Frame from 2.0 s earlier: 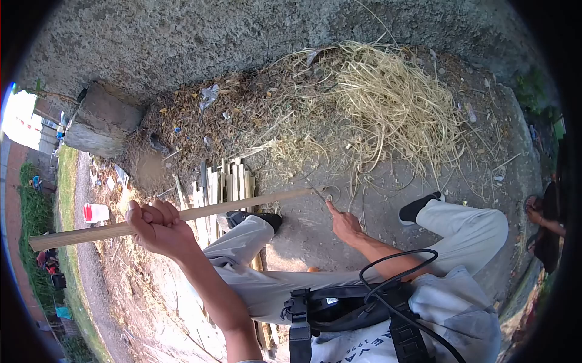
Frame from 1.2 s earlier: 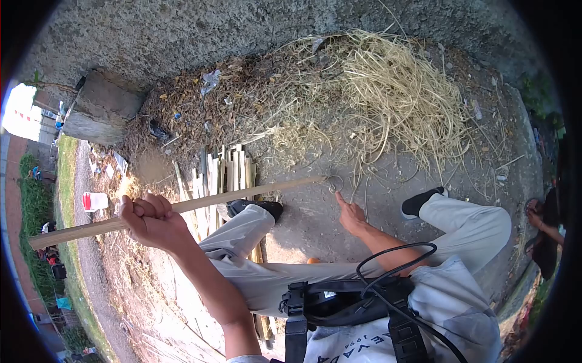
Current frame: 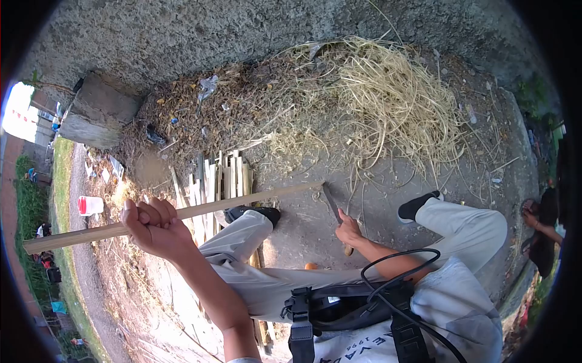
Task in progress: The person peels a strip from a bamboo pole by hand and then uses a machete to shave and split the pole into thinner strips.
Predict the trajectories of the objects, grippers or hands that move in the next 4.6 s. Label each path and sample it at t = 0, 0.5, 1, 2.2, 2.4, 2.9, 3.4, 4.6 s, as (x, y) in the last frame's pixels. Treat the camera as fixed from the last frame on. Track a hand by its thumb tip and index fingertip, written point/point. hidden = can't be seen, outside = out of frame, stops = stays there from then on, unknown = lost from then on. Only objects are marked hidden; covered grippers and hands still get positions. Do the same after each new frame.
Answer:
long bamboo strip: (200, 210) (190, 235) (176, 235) (200, 224) (212, 200) (219, 207) (215, 220) (219, 232)
machete with wooden handle: (334, 208) (336, 207) (361, 174) (335, 184) (327, 184) (322, 195) (297, 183) (254, 190)
left hand: (124, 202)/(142, 225) (105, 252)/(126, 269) (108, 266)/(122, 272) (122, 239)/(139, 239) (129, 188)/(160, 201) (125, 210)/(165, 227) (129, 217)/(161, 240) (139, 242)/(168, 264)
right hand: (340, 229)/(341, 209) (346, 224)/(342, 205) (362, 198)/(366, 179) (339, 198)/(341, 183) (333, 203)/(334, 185) (327, 211)/(328, 210) (310, 207)/(314, 207) (285, 221)/(290, 219)

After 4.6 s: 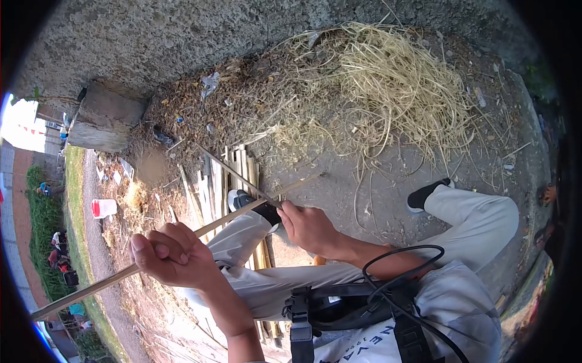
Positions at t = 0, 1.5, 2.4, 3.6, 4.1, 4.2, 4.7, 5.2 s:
long bamboo strip: (206, 229) (203, 224) (203, 218) (200, 217) (198, 217) (195, 213) (190, 215) (164, 227)
machete with wooden handle: (250, 185) (256, 186) (297, 186) (332, 190) (333, 188) (328, 187) (335, 191) (333, 182)
left hand: (131, 241)/(159, 260) (129, 231)/(157, 247) (129, 219)/(154, 235) (128, 220)/(153, 236) (129, 212)/(152, 231) (128, 207)/(151, 226) (128, 206)/(148, 225) (122, 230)/(127, 210)
right hand: (282, 215)/(287, 212) (297, 214)/(300, 212) (318, 206)/(316, 200) (344, 205)/(344, 202) (342, 205)/(344, 202) (340, 205)/(341, 202) (346, 208)/(348, 204) (336, 197)/(339, 192)

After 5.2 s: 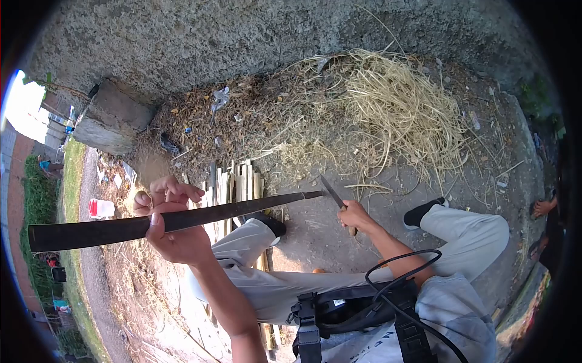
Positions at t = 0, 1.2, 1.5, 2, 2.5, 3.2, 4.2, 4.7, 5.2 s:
long bamboo strip: (196, 217) (245, 184) (225, 203) (218, 209) (206, 224) (380, 151) (280, 97) (261, 106) (264, 100)
machete with wooden handle: (336, 198) (334, 204) (333, 205) (316, 204) (356, 178) (508, 137) (346, 48) (343, 58) (346, 54)
left hand: (153, 216)/(160, 198) (171, 148)/(204, 156) (153, 178)/(183, 191) (163, 182)/(174, 202) (132, 247)/(140, 248) (246, 175)/(256, 180) (318, 170)/(309, 157) (302, 164)/(294, 154) (301, 165)/(285, 144)
right hand: (338, 212)/(341, 208) (344, 220)/(342, 215) (340, 221)/(341, 225) (332, 221)/(330, 229) (349, 196)/(350, 203) (478, 134)/(481, 145) (302, 144)/(342, 142) (297, 151)/(326, 155) (306, 151)/(335, 148)

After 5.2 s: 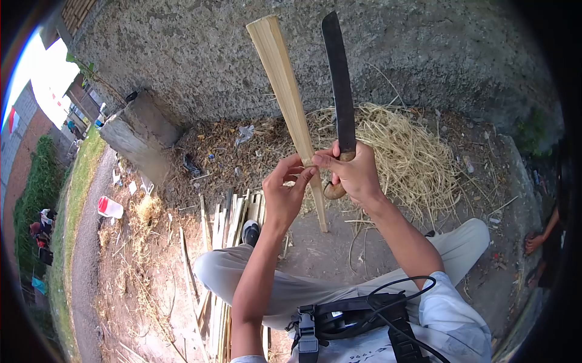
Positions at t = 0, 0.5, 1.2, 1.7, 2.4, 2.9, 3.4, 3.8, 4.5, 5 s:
long bamboo strip: (297, 127) (298, 127) (302, 120) (309, 130) (313, 143) (315, 141) (314, 152) (318, 150) (308, 145) (303, 146)
machete with wooden handle: (344, 105) (342, 107) (337, 121) (335, 153) (331, 146) (332, 122) (324, 145) (330, 143) (330, 133) (354, 99)
left hand: (314, 169)/(305, 156) (313, 172)/(304, 157) outside/(295, 28) outside/(293, 26) outside/(296, 24) outside/(301, 20) outside/(304, 25) outside/(308, 18) outside/(292, 20) outside/(291, 21)
right hand: (318, 157)/(335, 158) (315, 163)/(332, 165) (344, 146)/(347, 160) (348, 171)/(338, 178) (343, 158)/(345, 178) (339, 139)/(342, 160) (324, 157)/(329, 172) (334, 157)/(342, 179) (333, 159)/(335, 175) (354, 121)/(343, 135)

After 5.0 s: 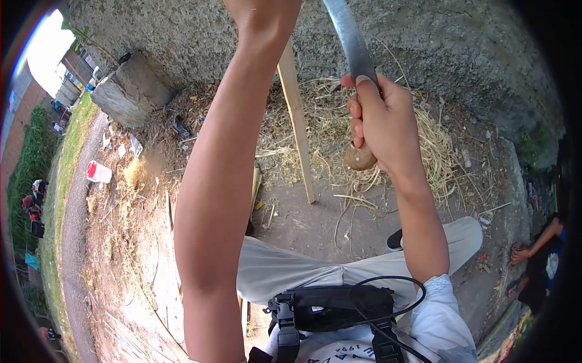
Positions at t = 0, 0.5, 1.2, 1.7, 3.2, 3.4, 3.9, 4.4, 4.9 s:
long bamboo strip: (294, 104) (296, 100) (305, 99) (307, 109) (280, 97) (276, 96) (277, 95) (295, 104) (310, 98)
machete with wooden handle: (359, 60) (318, 108) (325, 93) (326, 98) (293, 105) (295, 94) (296, 110) (310, 124) (322, 119)
right hand: (357, 84)/(342, 99) (323, 133)/(310, 137) (321, 114)/(319, 134) (324, 115)/(316, 131) (298, 144)/(295, 142) (304, 124)/(303, 126) (304, 146)/(301, 149) (315, 153)/(309, 155) (328, 150)/(320, 152)

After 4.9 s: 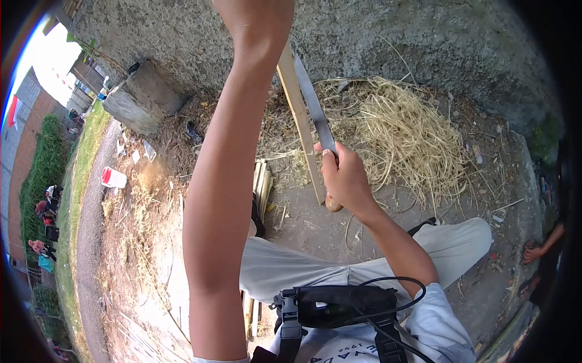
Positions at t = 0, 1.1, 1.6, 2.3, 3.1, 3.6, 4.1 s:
long bamboo strip: (296, 104) (275, 94) (280, 102) (287, 103) (277, 114) (275, 112) (275, 109)
machete with wooden handle: (320, 123) (309, 161) (310, 168) (306, 133) (306, 160) (298, 149) (293, 130)
left hand: outside outside outside outside outside/(207, 7) outside/(205, 1) outside/(215, 0)
right hand: (327, 153)/(320, 155) (315, 180)/(314, 184) (317, 186)/(317, 186) (319, 168)/(319, 171) (316, 185)/(317, 190) (314, 186)/(311, 186) (310, 170)/(305, 172)

